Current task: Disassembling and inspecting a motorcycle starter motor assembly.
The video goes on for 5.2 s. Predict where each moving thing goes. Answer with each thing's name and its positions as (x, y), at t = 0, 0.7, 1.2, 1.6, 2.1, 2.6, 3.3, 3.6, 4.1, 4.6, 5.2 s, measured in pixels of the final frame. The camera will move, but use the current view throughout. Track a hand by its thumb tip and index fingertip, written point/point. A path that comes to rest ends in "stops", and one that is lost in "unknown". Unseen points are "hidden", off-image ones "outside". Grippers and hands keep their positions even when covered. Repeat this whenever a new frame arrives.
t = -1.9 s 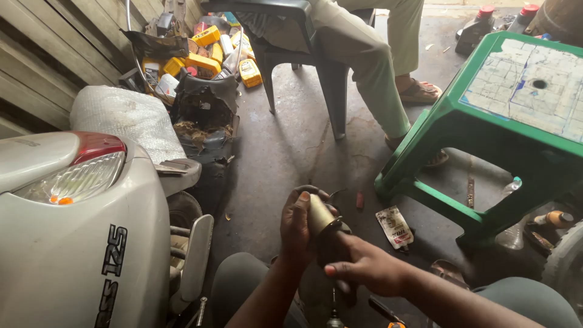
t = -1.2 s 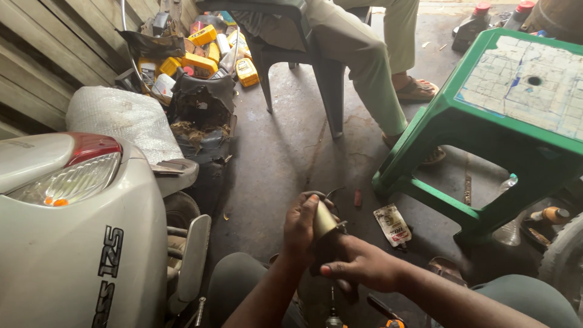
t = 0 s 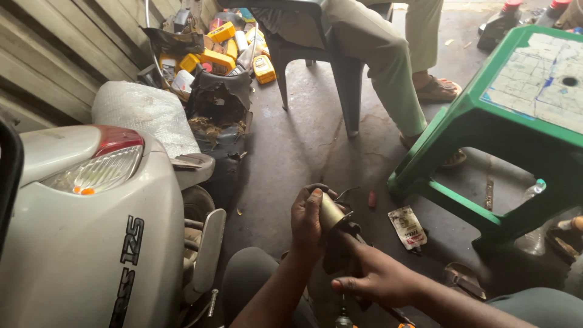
cylindrical metal starter motor housing: (331, 213) (340, 219) (334, 213) (341, 215) (342, 222) (344, 221) (339, 221) (336, 217) (336, 216) (332, 206) (330, 207)
dark greasy rag: (336, 258) (344, 255) (342, 248) (348, 260) (351, 261) (345, 266) (339, 252) (342, 255) (341, 250) (341, 244) (342, 243)
left hand: (317, 191)/(325, 190) (328, 196)/(336, 195) (322, 191)/(330, 192) (327, 193)/(337, 194) (330, 198)/(340, 196) (331, 198)/(341, 198) (329, 198)/(337, 200) (325, 194)/(333, 194) (324, 194)/(332, 194) (319, 187)/(327, 188) (317, 187)/(324, 187)
right hand: (335, 287)/(324, 241) (328, 258)/(333, 265) (331, 259)/(329, 254) (343, 243)/(337, 245) (361, 235)/(337, 258) (337, 256)/(335, 262) (325, 266)/(331, 263) (332, 272)/(330, 236) (327, 261)/(327, 245) (339, 268)/(339, 224) (345, 255)/(337, 223)

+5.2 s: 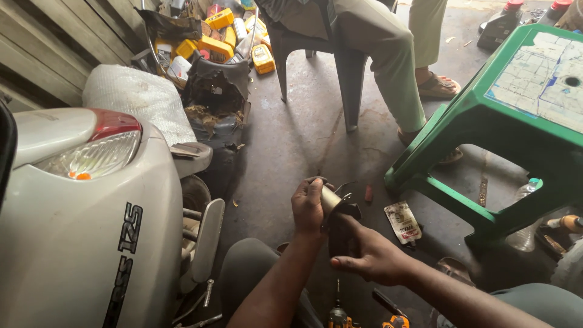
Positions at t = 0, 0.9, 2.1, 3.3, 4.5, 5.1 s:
cylindrical metal starter motor housing: (330, 201) (309, 191) (305, 198) (308, 192) (315, 193) (324, 186)
dark greasy rag: (343, 238) (340, 248) (349, 256) (393, 220) (335, 240) (348, 228)
left hand: (317, 181)/(323, 181) (296, 178)/(307, 175) (281, 177)/(294, 176) (289, 174)/(298, 175) (298, 176)/(308, 172) (310, 172)/(316, 168)
right hand: (347, 249)/(337, 217) (350, 209)/(346, 195) (362, 245)/(368, 245) (439, 172)/(411, 171) (318, 248)/(314, 208) (336, 228)/(325, 203)

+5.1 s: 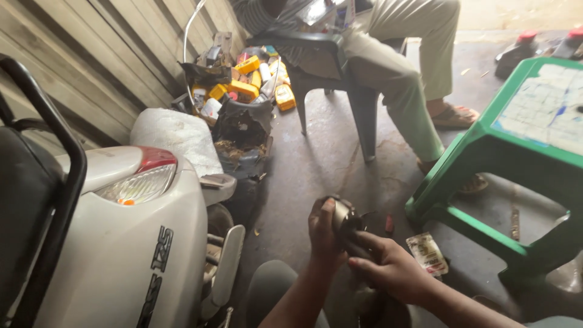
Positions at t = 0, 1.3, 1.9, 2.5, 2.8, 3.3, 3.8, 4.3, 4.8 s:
cylindrical metal starter motor housing: (343, 216) (356, 234) (358, 246) (361, 245) (356, 241) (361, 237) (344, 223) (314, 212) (323, 211)
dark greasy rag: (366, 258) (375, 259) (375, 300) (380, 305) (373, 305) (365, 296) (389, 294) (398, 286) (392, 288)
left hand: (330, 202)/(335, 198) (350, 214)/(356, 218) (357, 226)/(353, 226) (358, 224)/(354, 227) (348, 218)/(353, 229) (353, 216)/(362, 216) (330, 205)/(340, 209) (292, 188)/(311, 188) (299, 190)/(319, 190)
right hand: (354, 258)/(344, 233) (363, 261)/(355, 248) (362, 295)/(362, 288) (355, 288)/(361, 289) (347, 282)/(351, 283) (375, 250)/(354, 262) (357, 274)/(358, 247) (382, 269)/(370, 231) (375, 281)/(363, 242)

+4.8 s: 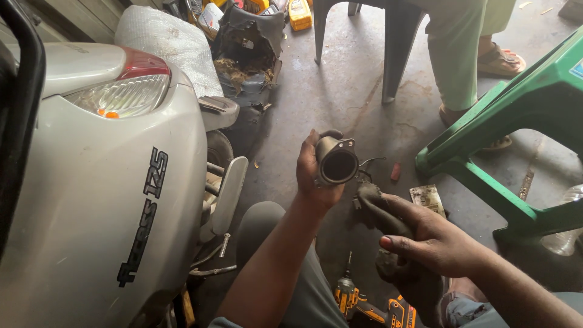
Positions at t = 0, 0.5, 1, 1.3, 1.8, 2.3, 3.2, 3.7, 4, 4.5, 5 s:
cylindrical metal starter motor housing: (335, 159) (339, 159) (355, 166) (370, 187) (370, 191) (364, 203) (364, 208) (367, 208) (367, 205) (374, 206) (376, 202)
dark greasy rag: (401, 251) (400, 252) (397, 224) (426, 211) (391, 259) (382, 236) (379, 261) (384, 267) (372, 269) (383, 266) (386, 272)
left hand: (311, 132)/(334, 135) (310, 134)/(334, 137) (333, 140)/(351, 145) (361, 161)/(370, 172) (364, 165)/(364, 179) (364, 181)/(351, 200) (361, 186)/(350, 200) (365, 185)/(351, 196) (365, 181)/(355, 193) (372, 181)/(365, 194) (378, 176)/(371, 191)
right hand: (384, 242)/(374, 199) (380, 246)/(369, 199) (375, 232)/(373, 183) (370, 218)/(378, 214) (361, 230)/(381, 232) (369, 219)/(376, 217) (351, 242)/(371, 240) (359, 234)/(365, 225) (352, 244)/(368, 244) (352, 236)/(358, 221) (364, 235)/(375, 240)

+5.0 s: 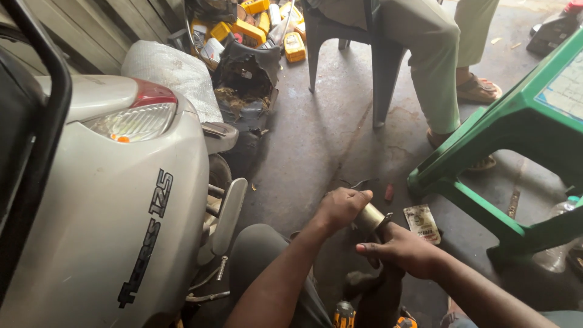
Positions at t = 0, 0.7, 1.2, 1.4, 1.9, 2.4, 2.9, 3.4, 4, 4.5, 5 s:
cylindrical metal starter motor housing: (369, 218) (372, 217) (380, 223) (380, 222) (343, 174) (349, 206) (365, 230) (351, 215) (364, 212) (355, 199) (354, 210)
dark greasy rag: (381, 287) (372, 285) (388, 285) (392, 284) (412, 264) (437, 253) (415, 245) (363, 191) (386, 245) (399, 226) (390, 244)
left hand: (369, 193)/(364, 207) (374, 193)/(369, 206) (381, 198)/(377, 205) (380, 198)/(374, 209) (320, 154)/(337, 159) (339, 169)/(372, 182) (352, 188)/(377, 194) (339, 177)/(366, 189) (353, 174)/(374, 192) (337, 167)/(363, 181) (341, 169)/(364, 184)
right hand: (358, 250)/(370, 256) (366, 239)/(357, 227) (363, 244)/(370, 246) (362, 255)/(381, 260) (404, 239)/(396, 191) (451, 226)/(415, 196) (420, 241)/(397, 209) (400, 224)/(395, 209) (394, 229)/(387, 219) (407, 227)/(409, 210) (405, 231)/(389, 226)

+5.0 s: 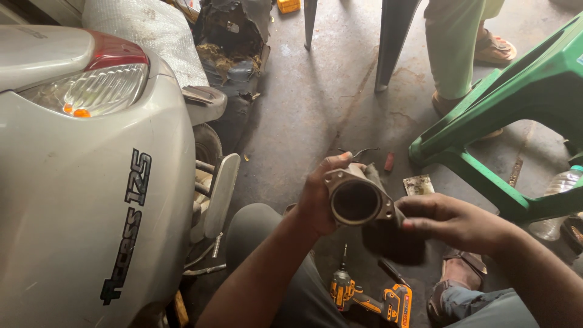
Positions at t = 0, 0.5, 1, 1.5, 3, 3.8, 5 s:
cylindrical metal starter motor housing: (355, 198) (346, 191) (354, 181) (349, 181) (357, 208) (361, 215) (359, 203)
dark greasy rag: (392, 232) (398, 198) (434, 227) (381, 232) (371, 258) (370, 254) (363, 257)
left hand: (342, 152)/(368, 168) (330, 149)/(355, 162) (332, 147)/(350, 164) (337, 153)/(355, 170) (356, 179)/(358, 199) (362, 182)/(358, 202) (358, 171)/(363, 186)
right hand: (409, 219)/(391, 212) (418, 219)/(416, 201) (488, 229)/(451, 223) (375, 249)/(375, 225) (358, 248)/(354, 228) (351, 250)/(372, 249) (348, 243)/(336, 229)

